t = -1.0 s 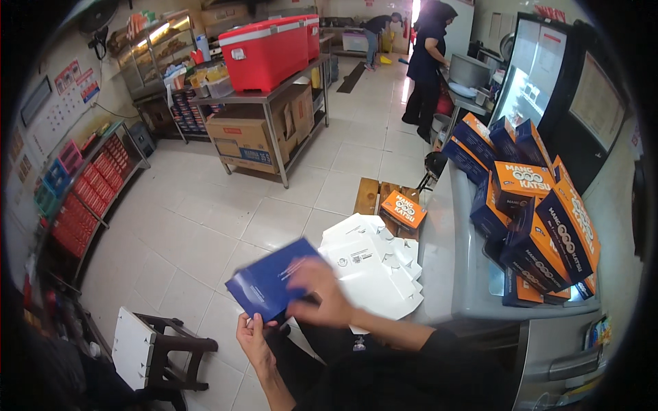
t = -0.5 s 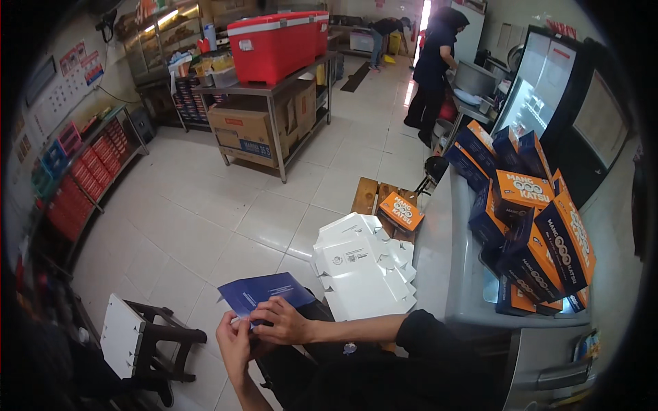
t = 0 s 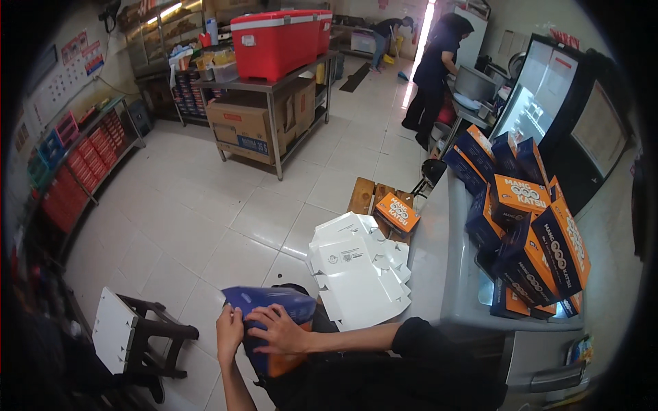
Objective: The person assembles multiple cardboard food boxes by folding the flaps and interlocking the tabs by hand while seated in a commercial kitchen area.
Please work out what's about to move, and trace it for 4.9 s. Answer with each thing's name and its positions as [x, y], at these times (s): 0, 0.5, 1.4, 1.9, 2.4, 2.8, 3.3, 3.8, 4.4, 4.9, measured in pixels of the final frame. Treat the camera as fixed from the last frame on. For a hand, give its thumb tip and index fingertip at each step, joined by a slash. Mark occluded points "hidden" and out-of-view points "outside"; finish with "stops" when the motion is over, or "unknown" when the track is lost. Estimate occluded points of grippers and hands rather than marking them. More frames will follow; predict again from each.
orange and blue cardboard food box: [273, 320] [262, 337] [245, 323] [241, 335] [230, 319] [254, 302] [264, 325] [283, 330] stops
left hand: [236, 306]/[235, 313] [238, 318]/[240, 311] [246, 344]/[243, 347] [248, 340]/[242, 342] [247, 339]/[239, 339] [236, 334]/[210, 315] [228, 326]/[222, 317] [243, 344]/[258, 343] [256, 342]/[262, 340] [255, 343]/[256, 337]
right hand: [258, 342]/[253, 329] [252, 315]/[247, 307] [249, 325]/[247, 313] [265, 306]/[267, 299] [272, 324]/[268, 318] [280, 336]/[280, 332] [278, 303]/[276, 284] [310, 309]/[305, 303] [303, 299]/[314, 314] [303, 312]/[306, 314]

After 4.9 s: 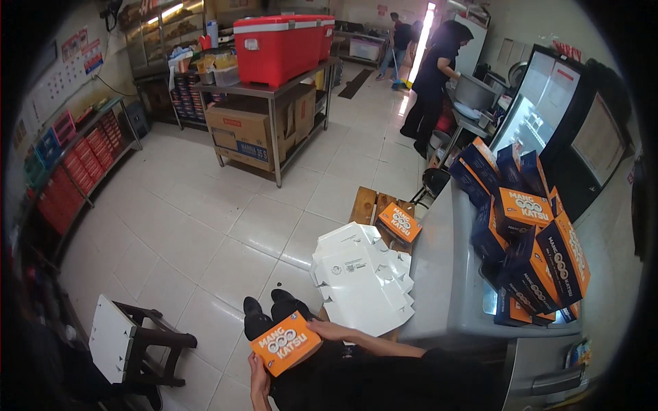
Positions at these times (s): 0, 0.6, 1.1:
left hand: [258, 353]/[257, 348] [277, 361]/[262, 337] [269, 363]/[272, 344]
right hand: [306, 323]/[308, 324] [305, 348]/[282, 325] [307, 344]/[291, 332]

